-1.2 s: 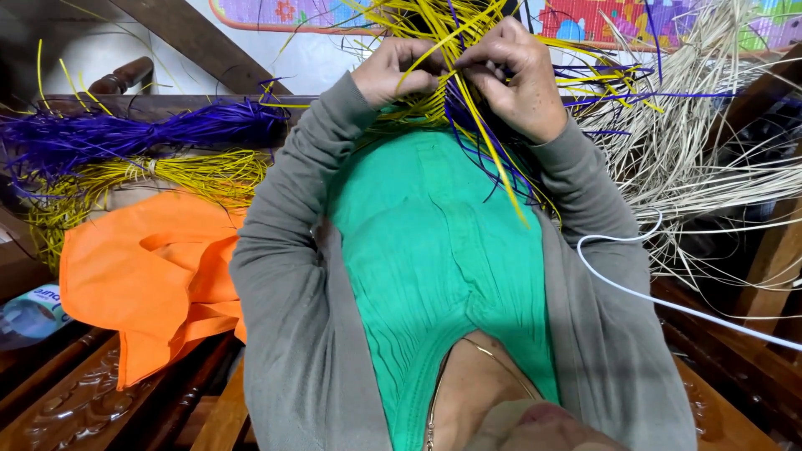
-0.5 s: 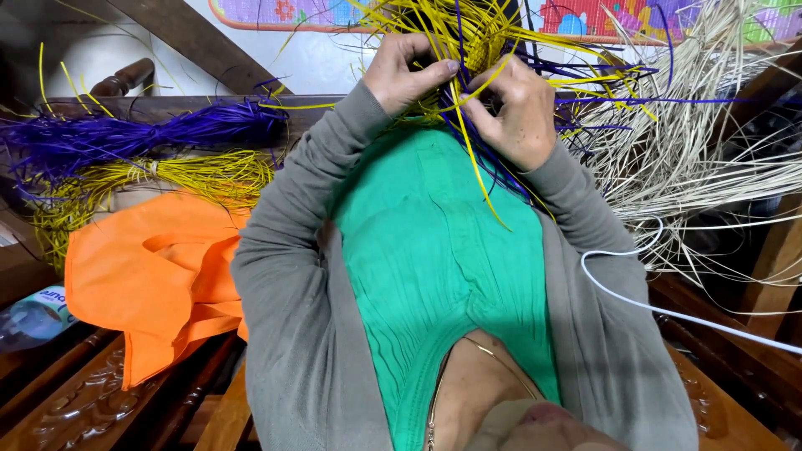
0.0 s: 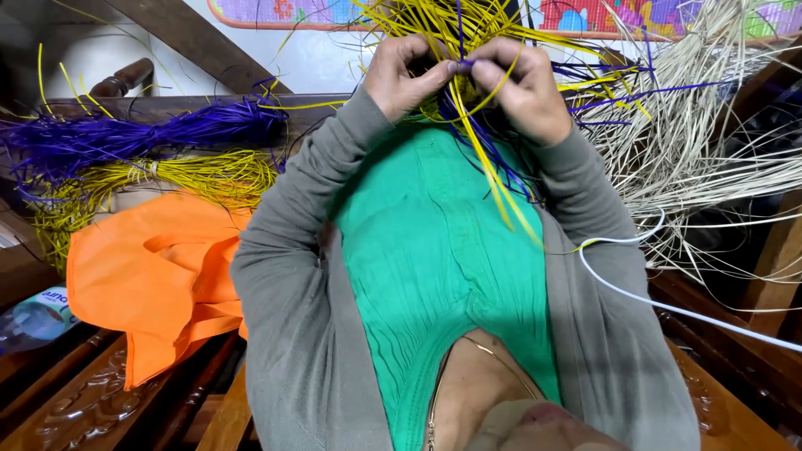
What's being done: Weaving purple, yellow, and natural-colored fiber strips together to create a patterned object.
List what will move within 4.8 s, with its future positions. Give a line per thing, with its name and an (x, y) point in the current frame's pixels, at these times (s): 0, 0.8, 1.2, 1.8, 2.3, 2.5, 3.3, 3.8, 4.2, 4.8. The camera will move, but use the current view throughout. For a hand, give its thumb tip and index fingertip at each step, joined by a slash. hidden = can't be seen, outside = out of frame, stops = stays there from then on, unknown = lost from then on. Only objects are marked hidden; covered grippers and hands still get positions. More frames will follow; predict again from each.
yellow and purple woven piece: (459, 68) (456, 66) (454, 61) (446, 61) (450, 63) (450, 64) (441, 62) stops
left hand: (453, 65)/(447, 68) (454, 66)/(434, 75) (452, 65)/(432, 76) (449, 65)/(446, 72) (454, 65)/(449, 76) (457, 63)/(426, 79) (438, 65)/(431, 72) (436, 70)/(435, 74) (438, 72)/(441, 72) (430, 72)/(424, 74)
right hand: (475, 68)/(465, 68) (477, 59)/(457, 34) (465, 58)/(455, 45) (457, 67)/(457, 69) (461, 79)/(460, 81) (461, 76)/(462, 82) (450, 69)/(454, 58) (441, 65)/(441, 56) (444, 78)/(444, 74) (442, 52)/(435, 54)

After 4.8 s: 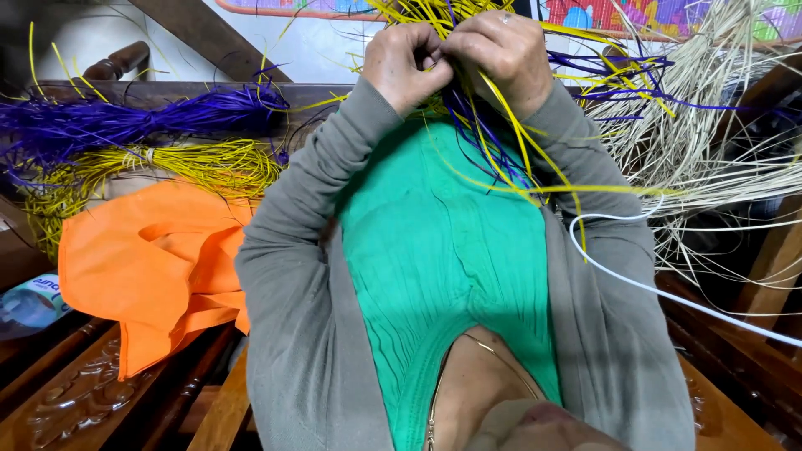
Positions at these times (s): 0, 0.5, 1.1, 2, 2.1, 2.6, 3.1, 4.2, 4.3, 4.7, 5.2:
yellow and purple woven piece: (451, 53) (452, 51) (459, 51) (454, 53) (454, 51) (461, 52) (463, 49) (467, 59) (467, 60) (468, 59) (448, 38)
left hand: (438, 63)/(432, 65) (446, 49)/(446, 50) (445, 45)/(444, 55) (295, 63)/(285, 33) (272, 61)/(255, 16) (465, 46)/(441, 46) (452, 35)/(427, 59) (466, 47)/(434, 76) (466, 47)/(433, 76) (459, 51)/(446, 65) (419, 17)/(413, 35)
right hand: (454, 43)/(446, 45) (461, 37)/(456, 20) (466, 66)/(460, 61) (443, 95)/(482, 52) (443, 92)/(482, 49) (443, 90)/(468, 35) (441, 106)/(475, 76) (471, 73)/(483, 70) (474, 73)/(482, 72) (476, 87)/(475, 83) (612, 83)/(611, 79)

